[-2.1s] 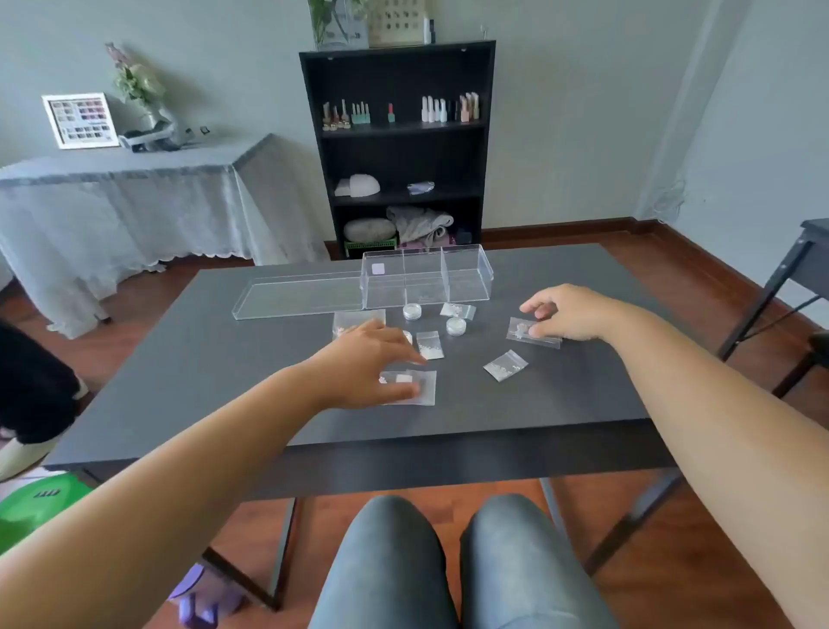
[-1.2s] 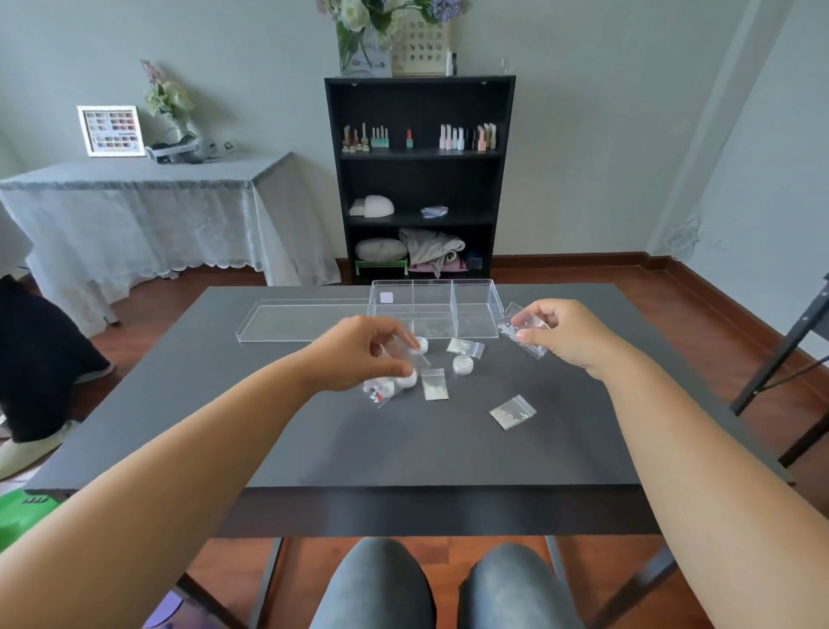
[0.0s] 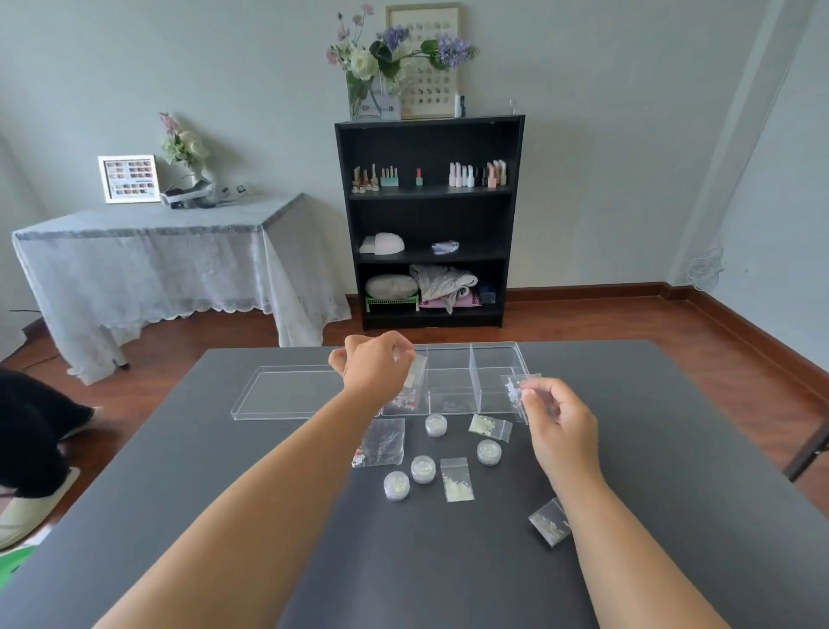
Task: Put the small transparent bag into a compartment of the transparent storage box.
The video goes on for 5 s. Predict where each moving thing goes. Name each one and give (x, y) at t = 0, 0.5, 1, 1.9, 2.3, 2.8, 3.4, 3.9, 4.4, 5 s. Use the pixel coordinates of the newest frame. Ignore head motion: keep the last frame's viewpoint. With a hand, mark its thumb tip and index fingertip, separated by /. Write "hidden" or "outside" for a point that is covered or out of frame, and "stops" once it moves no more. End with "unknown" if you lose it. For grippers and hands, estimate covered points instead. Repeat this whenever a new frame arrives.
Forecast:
clear bag with silvery pieces: (519, 396) (514, 385) (406, 344) (399, 390) (399, 390) (399, 390) hidden hidden hidden hidden
clear bag with red and white pieces: (381, 442) (381, 442) (381, 442) (371, 448) (351, 465) (380, 378) (411, 382) (409, 401) stops
left hand: (400, 347)/(410, 352) (392, 344)/(401, 333) (370, 389)/(382, 367) (354, 440)/(356, 445) (352, 466)/(344, 431) (369, 357)/(374, 352) (400, 357)/(408, 339) (411, 364)/(396, 387) (414, 381)/(412, 390) (473, 480)/(464, 465)
right hand: (528, 394)/(518, 388) (521, 373)/(508, 372) (422, 338)/(409, 320) (458, 373)/(453, 358) (470, 396)/(455, 377) (463, 397)/(452, 371) (458, 403)/(451, 375) (459, 402)/(450, 377) (476, 380)/(466, 355) (545, 534)/(563, 504)

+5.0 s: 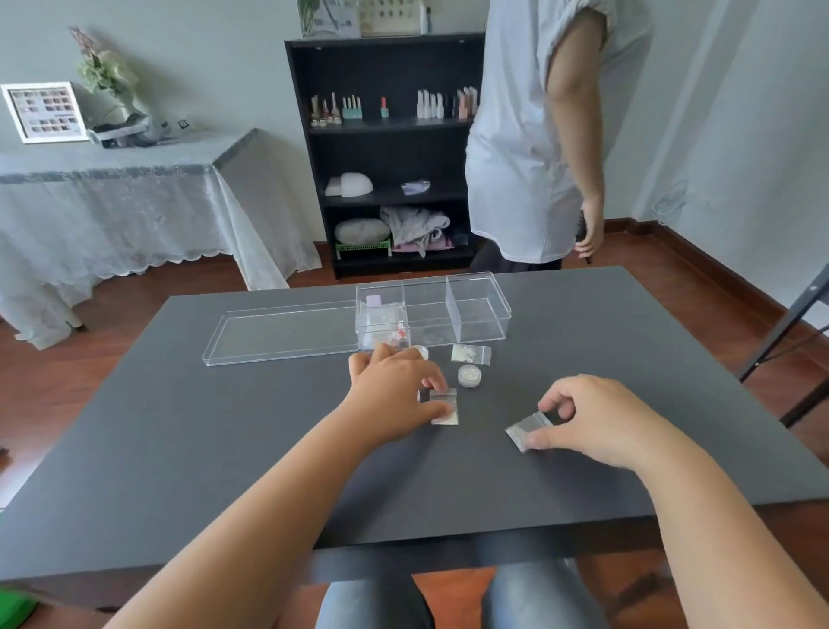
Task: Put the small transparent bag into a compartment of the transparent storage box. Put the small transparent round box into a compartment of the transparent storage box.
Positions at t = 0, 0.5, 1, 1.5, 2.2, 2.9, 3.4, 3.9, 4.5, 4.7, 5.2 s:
small zip bag with cream beads: (444, 407) (423, 318) (426, 316) (417, 330) (419, 333) (419, 333) (419, 333) (419, 333) (419, 333) (419, 333) hidden
small zip bag with metallic pieces: (528, 431) (520, 415) (519, 394) (515, 388) (431, 306) (422, 326) (422, 326) (422, 326) (422, 326) hidden hidden
small zip bag with pale beads: (471, 354) (471, 354) (471, 354) (471, 354) (471, 354) (471, 354) (467, 352) (500, 364) (443, 293) (430, 310) (434, 330)
left hand: (453, 400)/(444, 388) (434, 305)/(429, 309) (420, 294)/(433, 301) (417, 301)/(411, 311) (384, 327)/(394, 305) (378, 330)/(395, 313) stops
right hand: (521, 441)/(536, 415) (527, 411)/(531, 412) (530, 391)/(536, 393) (527, 388)/(531, 387) (441, 286)/(440, 299) (446, 288)/(434, 287) (480, 357)/(486, 365) (510, 382)/(509, 371) (455, 273)/(428, 285) (439, 293)/(421, 297) (438, 304)/(417, 311)

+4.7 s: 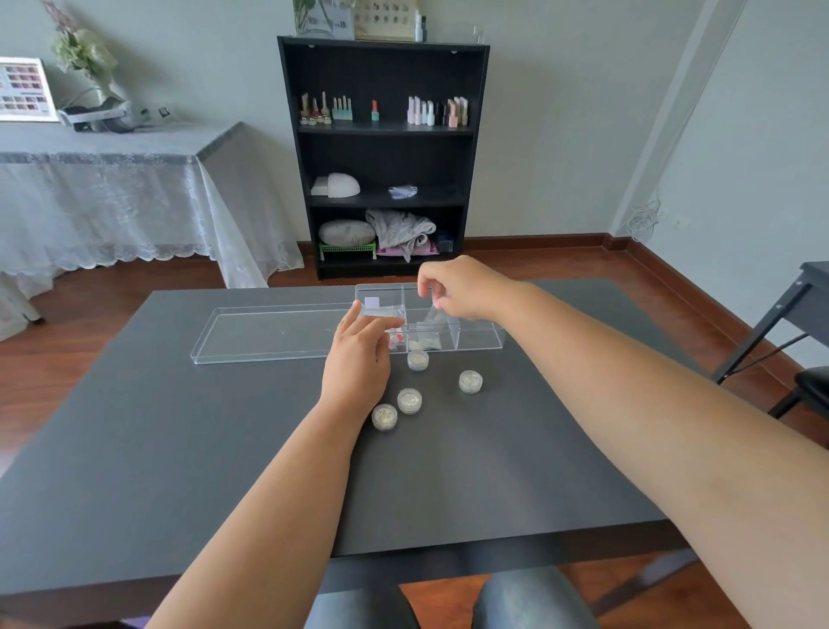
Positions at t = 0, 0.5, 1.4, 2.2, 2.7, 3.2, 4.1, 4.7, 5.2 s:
small zip bag with pale beads: (434, 315) (432, 336) stops
small clear round box: (417, 359) (417, 359) (420, 363) (473, 322) (468, 336) stops
small clear round box: (470, 381) (470, 381) (475, 381) (497, 374) (498, 374) (519, 311) (486, 337) stops
left hand: (376, 335)/(397, 323) (377, 334)/(399, 321) (429, 363)/(420, 360) (488, 330)/(476, 312) (481, 341)/(465, 314) (478, 287)/(483, 290) (434, 337)/(442, 307) (405, 358)/(404, 335) (398, 421)/(399, 379)
right hand: (444, 299)/(426, 303) (442, 310)/(420, 316) (466, 394)/(470, 386) (490, 382)/(497, 377) (490, 380)/(499, 376) (516, 317)/(517, 296) (471, 331)/(489, 333) (435, 355)/(434, 354) (409, 410)/(407, 401)

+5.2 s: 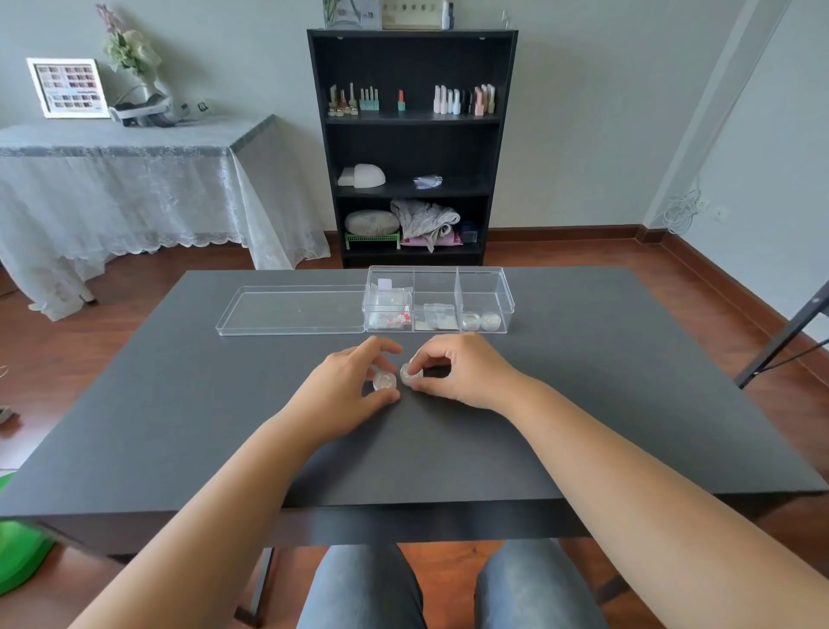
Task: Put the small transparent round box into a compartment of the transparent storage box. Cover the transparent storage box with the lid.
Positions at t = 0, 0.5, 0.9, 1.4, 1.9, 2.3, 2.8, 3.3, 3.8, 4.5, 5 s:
small clear round box: (385, 381) (448, 273) (454, 283) (462, 295) (469, 305) stops
small clear round box: (411, 374) (463, 359) (474, 357) (475, 353) (494, 334) (505, 270) (488, 301) stops
clear rectangular lid: (293, 310) (293, 310) (293, 310) (293, 310) (293, 310) (293, 310) (293, 310) (293, 310) (277, 335) (383, 377) (420, 319)
left hand: (398, 392)/(401, 354) (454, 279)/(456, 261) (490, 290)/(480, 282) (489, 304)/(473, 295) (487, 274)/(478, 281) (414, 291)/(417, 284) (412, 303)/(420, 291) (388, 299)/(391, 275) (269, 355)/(279, 356) (355, 371)/(360, 379) (341, 335)/(328, 311)
right hand: (409, 383)/(408, 375) (460, 373)/(453, 354) (468, 369)/(459, 347) (469, 362)/(465, 342) (486, 336)/(484, 320) (499, 273)/(493, 263) (485, 304)/(479, 296) (493, 282)/(480, 291) (500, 316)/(482, 302) (446, 387)/(439, 370) (501, 342)/(495, 326)

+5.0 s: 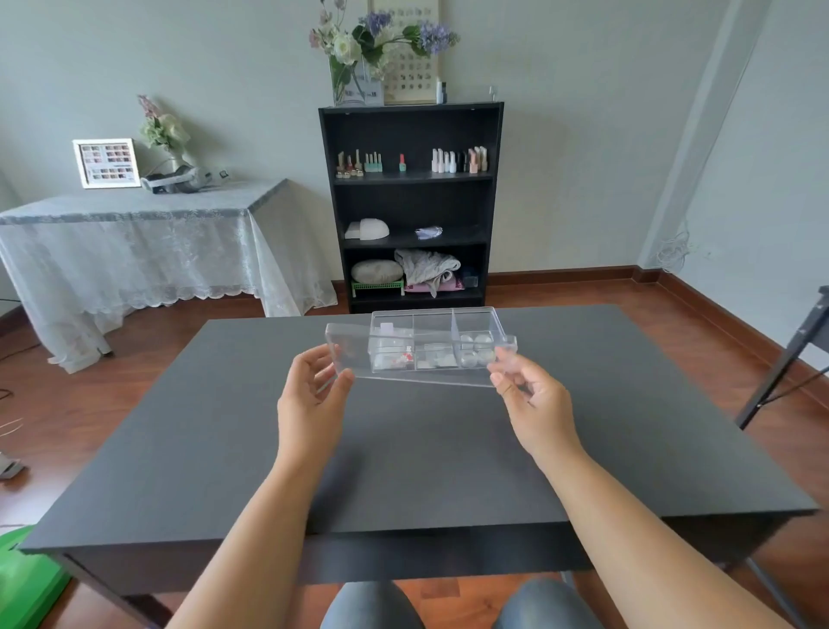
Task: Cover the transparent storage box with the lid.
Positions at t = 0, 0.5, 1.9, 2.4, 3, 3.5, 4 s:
clear rectangular lid: (421, 355) (441, 301) (437, 325) (436, 326) (436, 317) (429, 304) (425, 300)
clear three-compartment storage box: (437, 340) (437, 340) (437, 340) (437, 340) (437, 333) (430, 319) (426, 315)
left hand: (350, 372)/(339, 350) (390, 339)/(365, 310) (384, 344)/(367, 329) (405, 334)/(397, 305) (402, 345)/(407, 325) (397, 328)/(403, 309) (395, 325)/(400, 307)
right hand: (496, 375)/(489, 360) (495, 325)/(513, 303) (490, 349)/(506, 322) (475, 352)/(478, 318) (486, 350)/(467, 329) (475, 334)/(459, 314) (465, 329)/(453, 310)

